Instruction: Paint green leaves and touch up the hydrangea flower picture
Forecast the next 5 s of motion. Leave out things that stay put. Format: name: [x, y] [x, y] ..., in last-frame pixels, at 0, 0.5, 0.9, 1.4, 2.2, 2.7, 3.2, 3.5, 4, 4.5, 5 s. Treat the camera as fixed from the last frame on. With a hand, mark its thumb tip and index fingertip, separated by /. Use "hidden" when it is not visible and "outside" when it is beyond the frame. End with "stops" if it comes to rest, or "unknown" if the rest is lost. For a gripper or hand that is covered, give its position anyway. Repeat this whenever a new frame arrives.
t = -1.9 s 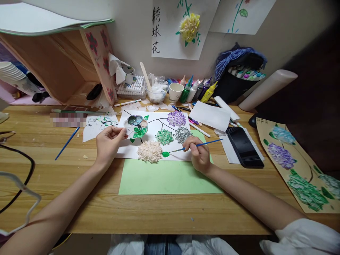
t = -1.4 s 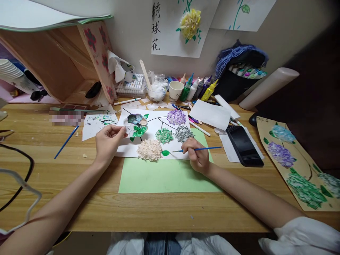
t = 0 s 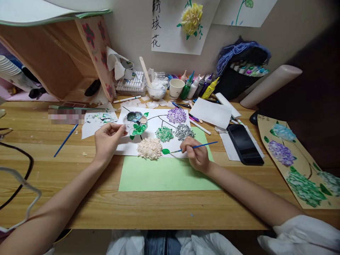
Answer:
thin blue paintbrush: [193, 147] [196, 147] [193, 146] [180, 151] [196, 140] [198, 150] [200, 151] [199, 151] [200, 150] [199, 150] [214, 146]
right hand: [187, 146]/[183, 154] [190, 145]/[185, 153] [189, 145]/[184, 152] [176, 151]/[166, 146] [190, 136]/[184, 141] [192, 146]/[185, 155] [193, 148]/[186, 156] [192, 148]/[185, 156] [194, 147]/[187, 156] [193, 147]/[187, 156] [204, 141]/[195, 144]

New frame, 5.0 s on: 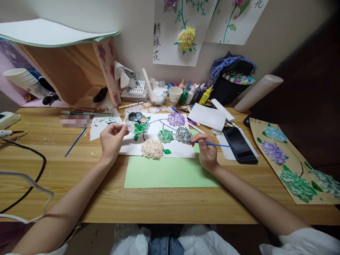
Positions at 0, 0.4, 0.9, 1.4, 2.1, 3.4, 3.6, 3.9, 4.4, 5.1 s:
small flower-shaped paint palette: [137, 123] [127, 123] [133, 129] [133, 129] [112, 119] stops
thin blue paintbrush: [209, 144] [182, 101] [152, 124] [150, 126] [146, 131] stops
left hand: [128, 125]/[125, 127] [118, 123]/[115, 125] [125, 129]/[122, 132] [126, 129]/[123, 132] [104, 120]/[102, 123] stops
right hand: [200, 140]/[193, 142] [180, 96]/[167, 102] [141, 124]/[141, 134] [140, 126]/[140, 135] [138, 131]/[141, 139] [137, 132]/[141, 140] [137, 133]/[142, 141] [138, 132]/[143, 141] [137, 130]/[141, 139] [138, 130]/[142, 138]

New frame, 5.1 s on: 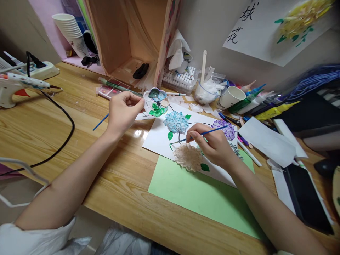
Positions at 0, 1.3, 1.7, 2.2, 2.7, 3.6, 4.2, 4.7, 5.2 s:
right hand: [191, 131]/[188, 142] [196, 128]/[192, 141] [197, 127]/[193, 140] [191, 132]/[188, 143] [192, 131]/[188, 143] [193, 131]/[189, 142] [191, 132]/[189, 142] [198, 128]/[194, 140] [192, 131]/[188, 142]

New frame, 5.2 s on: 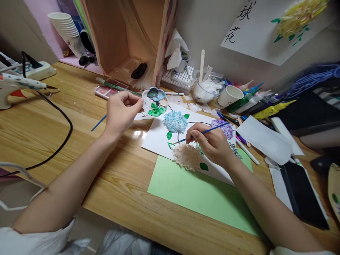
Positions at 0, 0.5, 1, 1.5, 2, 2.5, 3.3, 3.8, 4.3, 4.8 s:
small flower-shaped paint palette: [155, 102] [155, 103] [160, 109] [164, 113] [160, 108] stops
thin blue paintbrush: [201, 133] [199, 133] [229, 121] [206, 127] [192, 123] [185, 126] [186, 126] [185, 126] [190, 122] [185, 125]
left hand: [144, 101]/[142, 103] [145, 102]/[142, 104] [150, 106]/[147, 108] [155, 111]/[150, 113] [150, 107]/[147, 108] stops
right hand: [191, 131]/[187, 142] [189, 130]/[186, 142] [216, 120]/[204, 120] [195, 128]/[187, 129] [187, 122]/[185, 133] [179, 125]/[180, 135] [178, 126]/[180, 136] [176, 128]/[180, 137] [181, 123]/[182, 134] [178, 125]/[179, 135]

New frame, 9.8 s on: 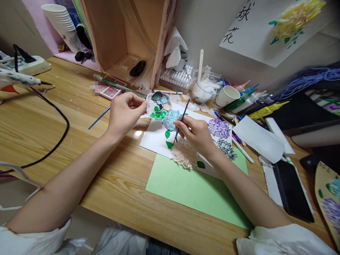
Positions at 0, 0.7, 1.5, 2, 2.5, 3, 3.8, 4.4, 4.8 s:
small flower-shaped paint palette: [159, 106] [159, 105] [159, 105] [159, 105] [158, 105] [159, 106] [166, 115] [160, 110] [161, 110]
thin blue paintbrush: [181, 122] [179, 122] [179, 123] [179, 122] [180, 121] [180, 122] [200, 111] [194, 125] [185, 129]
left hand: [149, 103]/[145, 106] [149, 103]/[145, 106] [149, 103]/[145, 105] [149, 103]/[146, 106] [148, 103]/[145, 105] [149, 103]/[146, 105] [157, 111]/[151, 114] [152, 108]/[148, 110] [151, 108]/[148, 109]
right hand: [174, 121]/[180, 132] [172, 125]/[175, 135] [171, 125]/[175, 134] [172, 123]/[176, 134] [172, 123]/[176, 134] [172, 123]/[175, 134] [192, 113]/[186, 118] [189, 123]/[186, 132] [180, 129]/[177, 136]

